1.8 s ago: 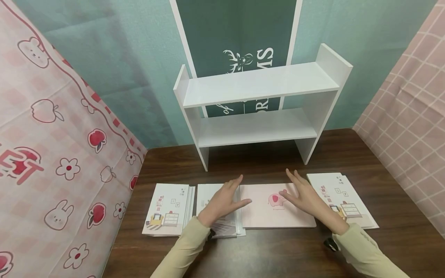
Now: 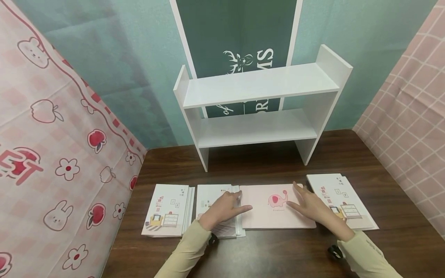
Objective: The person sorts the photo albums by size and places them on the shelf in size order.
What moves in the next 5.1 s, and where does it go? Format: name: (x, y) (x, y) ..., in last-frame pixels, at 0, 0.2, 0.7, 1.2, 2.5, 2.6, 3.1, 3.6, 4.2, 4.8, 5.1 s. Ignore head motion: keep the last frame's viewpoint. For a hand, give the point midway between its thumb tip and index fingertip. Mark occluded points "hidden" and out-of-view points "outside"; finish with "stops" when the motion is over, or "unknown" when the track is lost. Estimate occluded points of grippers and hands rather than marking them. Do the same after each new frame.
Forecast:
left hand: (251, 202) (252, 202) (253, 205) (255, 205) (247, 197) (246, 197) (243, 198) (243, 198) (240, 198) stops
right hand: (297, 195) (297, 195) (299, 195) (298, 199) (301, 201) (301, 201) (303, 201) (307, 200) (303, 201) stops

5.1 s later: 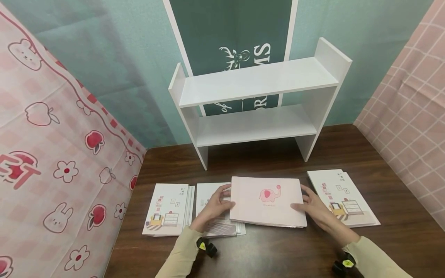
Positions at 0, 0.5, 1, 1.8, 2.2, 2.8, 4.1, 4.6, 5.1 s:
stack of pink elephant photo albums: (267, 201) (265, 198) (264, 196) (263, 193) (262, 193) (261, 191) (257, 186) (254, 185) (253, 182)
left hand: (237, 196) (234, 196) (233, 194) (231, 193) (231, 195) (230, 194) (224, 190) (222, 189) (219, 187)
right hand: (302, 196) (300, 190) (300, 188) (298, 189) (297, 188) (296, 186) (291, 182) (289, 180) (288, 178)

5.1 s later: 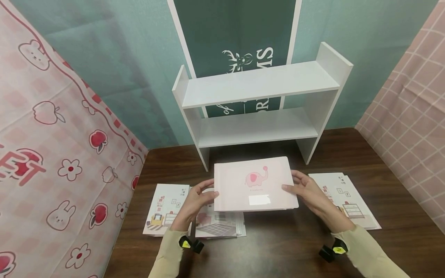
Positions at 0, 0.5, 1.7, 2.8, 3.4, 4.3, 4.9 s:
stack of pink elephant photo albums: (254, 184) (252, 182) (247, 177) (243, 171) (243, 168) (242, 164) (240, 161)
left hand: (220, 188) (218, 187) (213, 182) (207, 177) (206, 174) (204, 170) (202, 167)
right hand: (289, 180) (288, 178) (283, 171) (280, 165) (281, 162) (281, 156) (279, 154)

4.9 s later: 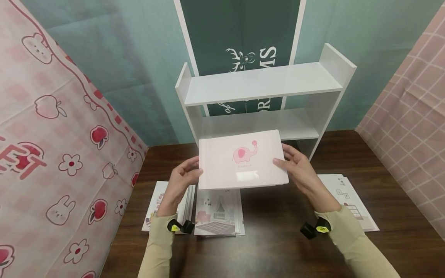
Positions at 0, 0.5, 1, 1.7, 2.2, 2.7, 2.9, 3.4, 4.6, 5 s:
stack of pink elephant photo albums: (241, 160) (241, 157) (240, 154) (239, 152) (237, 149) (237, 146) (237, 145) (236, 142) (234, 134) (233, 132)
left hand: (203, 166) (202, 163) (200, 161) (199, 158) (197, 156) (197, 153) (197, 151) (196, 148) (192, 141) (191, 138)
right hand: (281, 154) (281, 150) (280, 148) (279, 145) (279, 141) (279, 138) (279, 137) (279, 134) (277, 127) (276, 124)

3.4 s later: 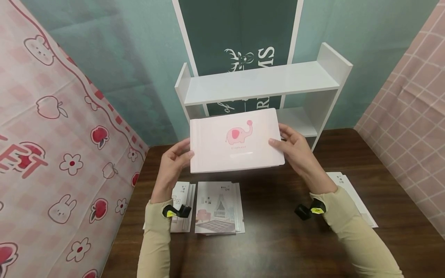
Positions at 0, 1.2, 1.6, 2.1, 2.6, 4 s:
stack of pink elephant photo albums: (235, 141) (233, 133) (232, 130) (232, 127) (231, 124) (230, 114)
left hand: (195, 147) (191, 139) (190, 137) (189, 133) (188, 130) (185, 121)
right hand: (277, 133) (275, 125) (274, 122) (273, 118) (274, 115) (278, 101)

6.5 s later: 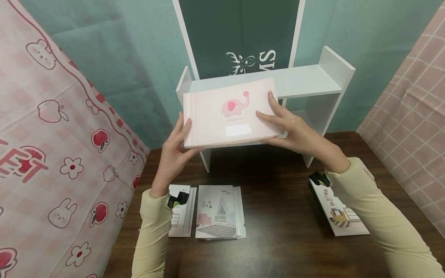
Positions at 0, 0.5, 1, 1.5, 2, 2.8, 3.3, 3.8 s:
stack of pink elephant photo albums: (232, 113) (231, 114) (231, 113) (229, 110) (229, 108) (228, 106) (228, 104) (228, 101)
left hand: (199, 135) (199, 136) (203, 134) (204, 131) (203, 127) (201, 124) (200, 121) (199, 119)
right hand: (267, 129) (266, 129) (267, 127) (265, 127) (264, 123) (262, 120) (261, 117) (261, 114)

